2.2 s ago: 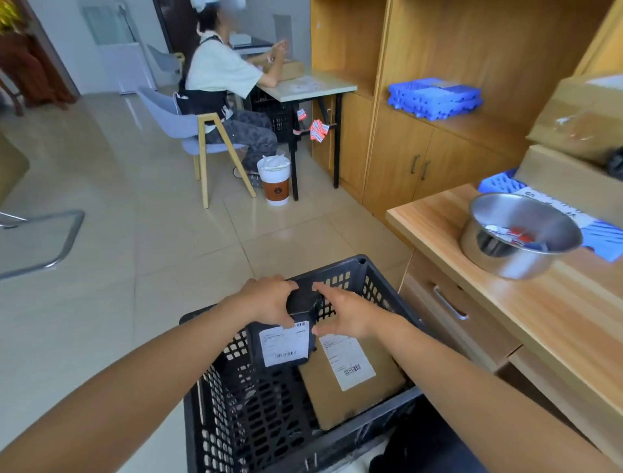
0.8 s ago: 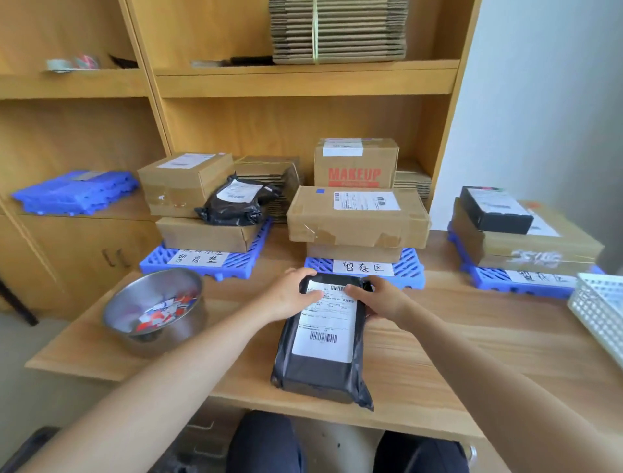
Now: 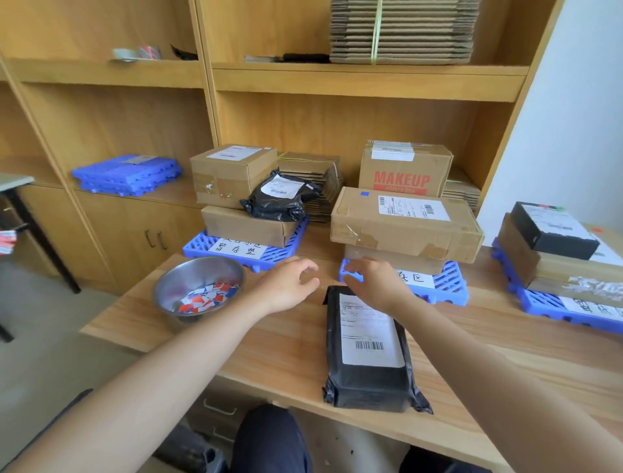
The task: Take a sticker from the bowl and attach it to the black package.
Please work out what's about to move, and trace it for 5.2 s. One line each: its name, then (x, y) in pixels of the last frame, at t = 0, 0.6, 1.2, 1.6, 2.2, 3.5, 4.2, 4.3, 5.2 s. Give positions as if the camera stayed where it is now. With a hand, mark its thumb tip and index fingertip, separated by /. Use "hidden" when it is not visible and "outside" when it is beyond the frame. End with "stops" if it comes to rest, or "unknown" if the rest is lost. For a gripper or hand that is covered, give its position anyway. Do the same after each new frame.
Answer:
small blue sticker: hidden hidden hidden hidden hidden hidden (205, 279) (203, 274) (210, 267)
left hand: (318, 280)/(319, 270) (179, 279)/(184, 272) (171, 288)/(178, 275) (170, 288)/(177, 276) (168, 286)/(177, 275) (169, 286)/(180, 277) (180, 278)/(187, 271) (192, 278)/(196, 268) (204, 278)/(207, 278)
right hand: (351, 278)/(348, 277) (236, 267)/(237, 276) (220, 287)/(223, 289) (220, 293)/(220, 291) (212, 286)/(207, 286) (214, 296)/(215, 294) (215, 269)/(216, 280) (215, 266)/(214, 278) (219, 265)/(216, 270)

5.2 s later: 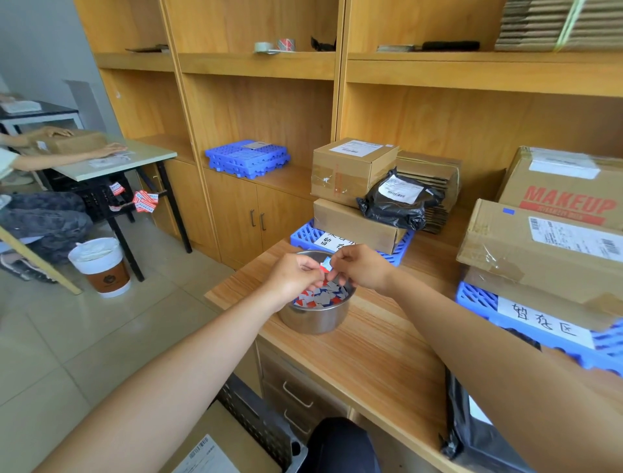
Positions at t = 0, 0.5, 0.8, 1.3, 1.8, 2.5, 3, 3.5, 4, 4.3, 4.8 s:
small blue sticker: (327, 264) (389, 277) (467, 314) (544, 347) (532, 338) (528, 337) (527, 333) (524, 336) (521, 335) (518, 333) (517, 329)
left hand: (319, 274)/(322, 275) (377, 278)/(381, 281) (455, 315)/(462, 319) (538, 348)/(544, 349) (528, 340)/(530, 342) (523, 336)/(524, 338) (522, 330)/(521, 330) (519, 332)/(519, 333) (512, 333)/(513, 333) (508, 335)/(515, 337) (511, 328)/(516, 332)
right hand: (336, 264)/(332, 269) (392, 278)/(392, 286) (473, 319)/(471, 326) (549, 348)/(551, 357) (534, 339)/(542, 350) (529, 334)/(535, 346) (531, 333)/(533, 341) (530, 335)/(528, 343) (527, 335)/(525, 343) (520, 333)/(518, 341) (520, 328)/(519, 336)

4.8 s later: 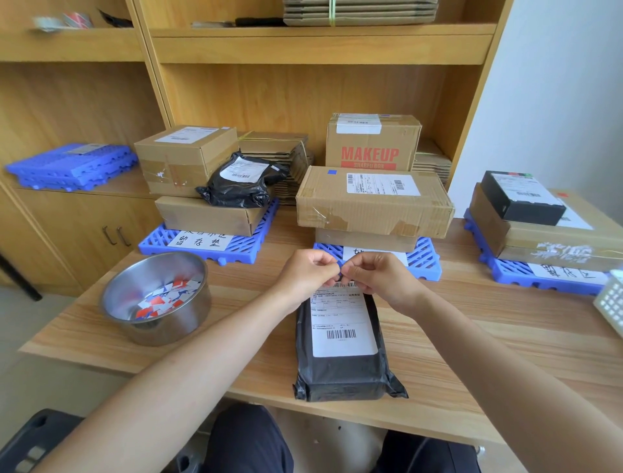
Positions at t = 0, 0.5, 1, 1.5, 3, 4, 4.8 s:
small blue sticker: (341, 270) (342, 269) (339, 271) (340, 267) (470, 261) hidden (473, 258)
left hand: (336, 271)/(340, 273) (338, 276)/(339, 274) (335, 280)/(335, 276) (339, 274)/(341, 272) (432, 260)/(427, 267) outside (476, 254)/(476, 261)
right hand: (342, 268)/(343, 276) (345, 268)/(347, 277) (341, 270)/(344, 279) (344, 267)/(345, 272) (474, 259)/(476, 269) outside (487, 267)/(487, 264)

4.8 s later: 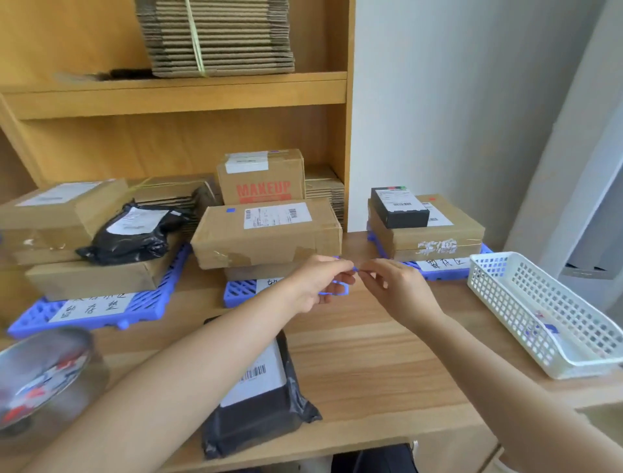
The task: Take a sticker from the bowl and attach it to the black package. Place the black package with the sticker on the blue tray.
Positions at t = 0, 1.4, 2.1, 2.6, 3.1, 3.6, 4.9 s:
small blue sticker: (354, 270) (258, 301) (254, 312) hidden hidden hidden (243, 326)
left hand: (355, 266)/(356, 272) (254, 305)/(251, 311) (250, 306)/(248, 311) (246, 304)/(245, 313) (238, 308)/(238, 309) (236, 310)/(234, 308) (248, 462)/(231, 381)
right hand: (367, 276)/(366, 273) (266, 300)/(268, 305) (256, 308)/(272, 310) (256, 306)/(283, 307) (247, 310)/(269, 321) (252, 306)/(277, 321) (259, 457)/(255, 371)

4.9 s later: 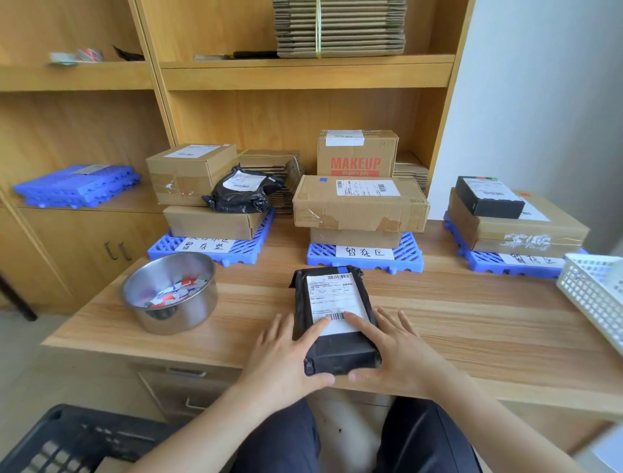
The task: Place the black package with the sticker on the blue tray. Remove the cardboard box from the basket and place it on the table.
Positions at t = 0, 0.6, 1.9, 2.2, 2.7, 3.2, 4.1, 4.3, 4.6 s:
black plastic package with white label: (334, 318) (334, 277) (351, 152) (349, 153) (354, 141) (308, 219) stops
left hand: (336, 376)/(326, 312) (340, 332)/(333, 276) (372, 197)/(361, 171) (325, 186)/(332, 169) (319, 175)/(328, 162) (273, 190)/(283, 188) outside outside outside
right hand: (347, 373)/(347, 308) (342, 336)/(338, 279) (376, 186)/(358, 164) (366, 182)/(362, 167) (373, 176)/(363, 162) (321, 194)/(312, 179) outside/(14, 470) outside outside

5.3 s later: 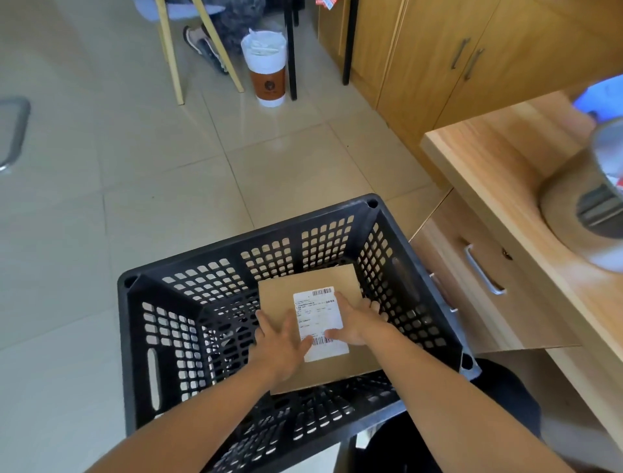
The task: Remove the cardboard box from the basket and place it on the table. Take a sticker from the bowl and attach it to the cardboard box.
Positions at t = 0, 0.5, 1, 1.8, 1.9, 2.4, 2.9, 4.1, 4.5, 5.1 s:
flat cardboard box with shipping label: (316, 327) (312, 325) (315, 319) (440, 275) (501, 273) outside outside outside stops
left hand: (312, 336)/(293, 308) (312, 350)/(286, 306) (318, 338)/(280, 291) (503, 406)/(401, 227) outside/(508, 217) unknown
right hand: (326, 335)/(336, 290) (329, 333)/(332, 287) (326, 327)/(339, 281) (514, 327)/(603, 222) outside unknown

